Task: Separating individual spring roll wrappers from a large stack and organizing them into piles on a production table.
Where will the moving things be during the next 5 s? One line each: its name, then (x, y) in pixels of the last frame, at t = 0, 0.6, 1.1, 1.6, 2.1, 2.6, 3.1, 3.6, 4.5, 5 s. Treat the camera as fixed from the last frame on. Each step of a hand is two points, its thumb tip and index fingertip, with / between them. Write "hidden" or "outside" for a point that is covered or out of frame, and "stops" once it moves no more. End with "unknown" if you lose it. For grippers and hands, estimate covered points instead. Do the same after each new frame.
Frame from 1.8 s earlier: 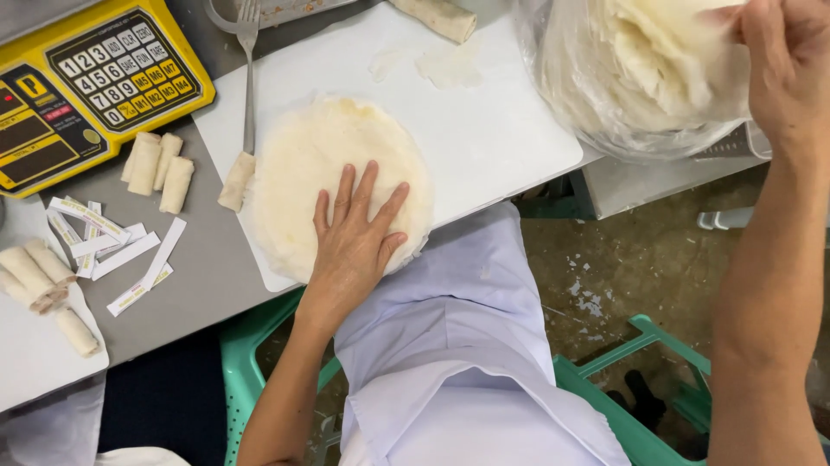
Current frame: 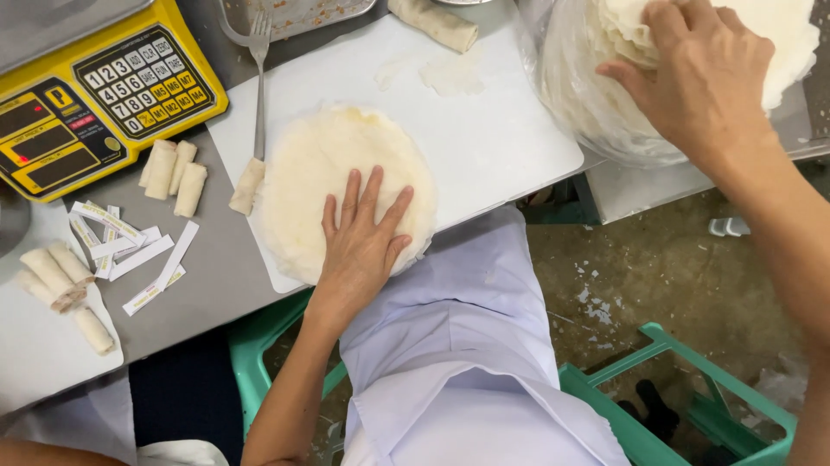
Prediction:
small stack of spring roll wrappers: (739, 32) (804, 64) (694, 93) (542, 133) (526, 162) (520, 157) (522, 160) (525, 153) (526, 159) (534, 162)
left hand: (408, 238)/(410, 195) (408, 237)/(410, 193) (415, 230)/(401, 174) (443, 176)/(428, 120) (520, 228)/(525, 200) (555, 230)/(537, 187) (522, 213)/(529, 198) (536, 231)/(539, 203) (525, 216)/(529, 213) (505, 195)/(507, 184)
right hand: (617, 64)/(656, 25) (759, 31)/(777, 4) (733, 99)/(735, 73) (630, 155)/(613, 123) (589, 222)/(558, 223) (556, 221)/(537, 237) (560, 218)/(544, 218) (552, 213)/(550, 208) (556, 209)/(566, 210) (552, 222)/(563, 225)

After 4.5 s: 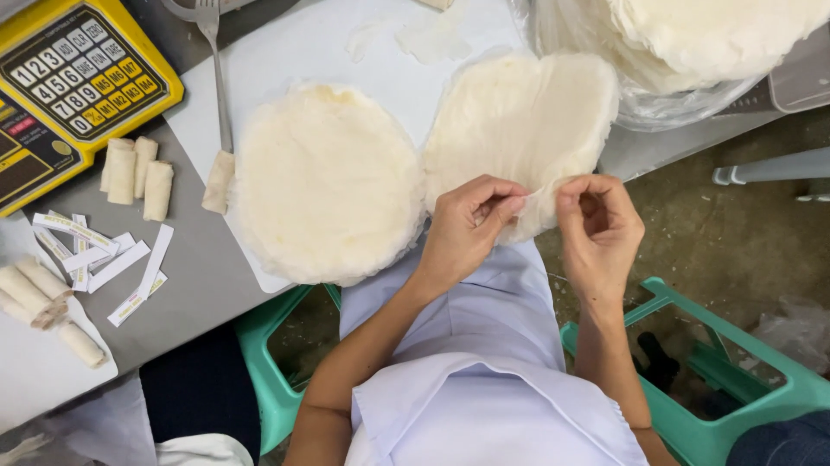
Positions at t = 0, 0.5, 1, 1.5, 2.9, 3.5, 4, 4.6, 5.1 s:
small stack of spring roll wrappers: (521, 136) (530, 139) (520, 155) (519, 155) (532, 159) (521, 159) (518, 163) (506, 157) (552, 164)
thin round spring roll wrapper: hidden hidden (533, 131) (500, 133) (124, 214) (332, 183) (324, 186) stops
left hand: (522, 201)/(526, 196) (499, 179)/(501, 167) (502, 168)/(503, 166) (512, 184)/(508, 167) (8, 170)/(16, 150) (271, 198)/(233, 151) (396, 210)/(377, 166) (525, 214)/(514, 178) (495, 186)/(503, 196)
right hand: (556, 191)/(567, 191) (552, 204)/(564, 206) (565, 201)/(608, 171) (561, 179)/(562, 181) (612, 170)/(593, 146) (598, 179)/(574, 162) (577, 198)/(572, 192) (548, 214)/(545, 210) (582, 174)/(592, 174)

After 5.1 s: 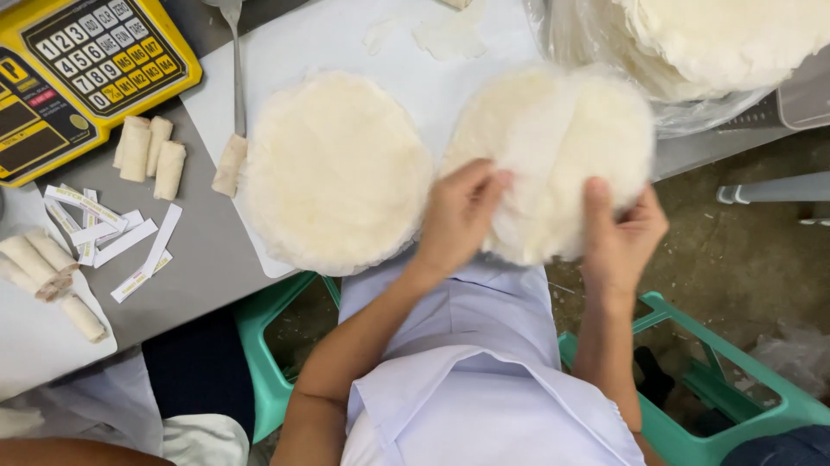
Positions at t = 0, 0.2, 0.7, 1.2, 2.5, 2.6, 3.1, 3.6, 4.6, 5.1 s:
small stack of spring roll wrappers: (560, 162) (583, 162) (657, 169) (530, 138) (526, 139) (539, 148) (573, 172) (611, 163) (528, 136) (523, 128)
thin round spring roll wrapper: (521, 149) (519, 153) (265, 145) (296, 160) (329, 171) (329, 171) (329, 171) (329, 171) hidden hidden
thin round spring roll wrapper: hidden hidden hidden hidden (514, 158) (514, 150) (473, 174) (235, 161) (336, 173) (336, 171)
left hand: (503, 179)/(510, 190) (479, 164)/(471, 194) (164, 107)/(189, 95) (192, 137)/(185, 106) (506, 187)/(511, 188) (505, 175)/(512, 189) (408, 136)/(423, 145) (196, 123)/(205, 131) (337, 169)/(303, 115) (552, 213)/(546, 176)
right hand: (589, 172)/(599, 173) (611, 195)/(618, 172) (714, 197)/(712, 152) (605, 161)/(590, 138) (579, 197)/(569, 198) (603, 202)/(578, 195) (614, 193)/(625, 169) (640, 197)/(652, 155) (611, 176)/(598, 165) (584, 179)/(576, 174)

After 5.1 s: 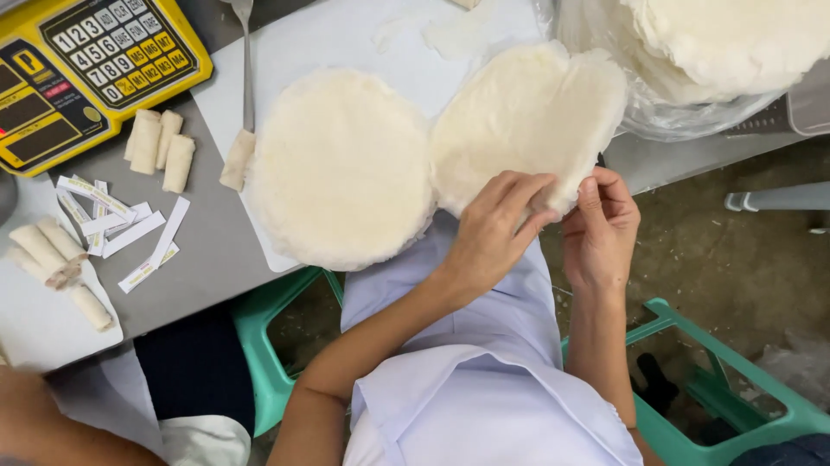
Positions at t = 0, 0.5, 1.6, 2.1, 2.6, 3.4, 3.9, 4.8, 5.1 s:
small stack of spring roll wrappers: (529, 129) (530, 129) (535, 132) (531, 136) (532, 130) (538, 130) (569, 160) (697, 147) (561, 125)
thin round spring roll wrapper: hidden hidden hidden hidden hidden (518, 126) (520, 158) (209, 135) (273, 213)
left hand: (557, 215)/(551, 177) (547, 184)/(557, 175) (499, 172)/(500, 178) (535, 186)/(529, 182) (562, 193)/(556, 158) (566, 189)/(539, 149) (531, 146)/(509, 141) (141, 74)/(146, 138) (219, 136)/(222, 180)
right hand: (589, 182)/(581, 177) (582, 187)/(572, 183) (561, 195)/(588, 176) (555, 193)/(586, 171) (553, 198)/(585, 174) (548, 180)/(553, 186) (577, 182)/(585, 185) (724, 193)/(748, 156) (611, 149)/(613, 120)

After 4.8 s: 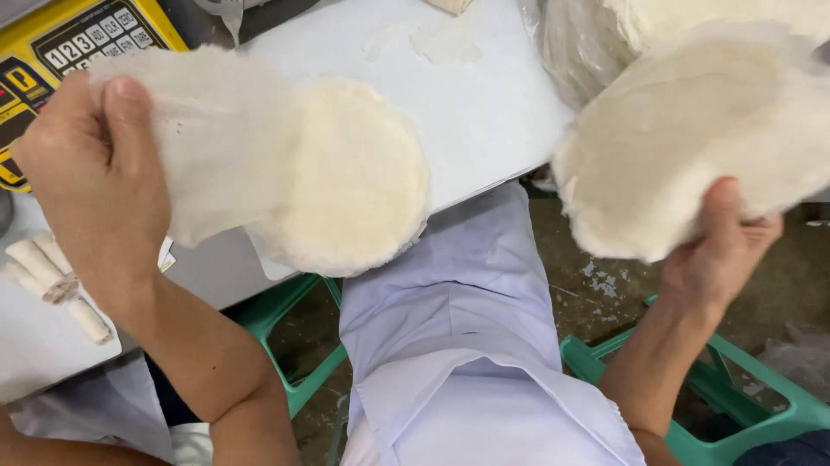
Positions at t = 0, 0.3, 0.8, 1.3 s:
small stack of spring roll wrappers: (687, 140) (552, 123) (527, 136) (526, 141)
thin round spring roll wrapper: (201, 140) (265, 216) (338, 174) (331, 170)
left hand: (130, 79)/(137, 143) (206, 138)/(211, 182) (260, 142)/(225, 116) (480, 138)/(480, 105)
right hand: (715, 186)/(738, 148) (602, 145)/(604, 116) (589, 138)/(581, 130) (579, 143)/(571, 140)

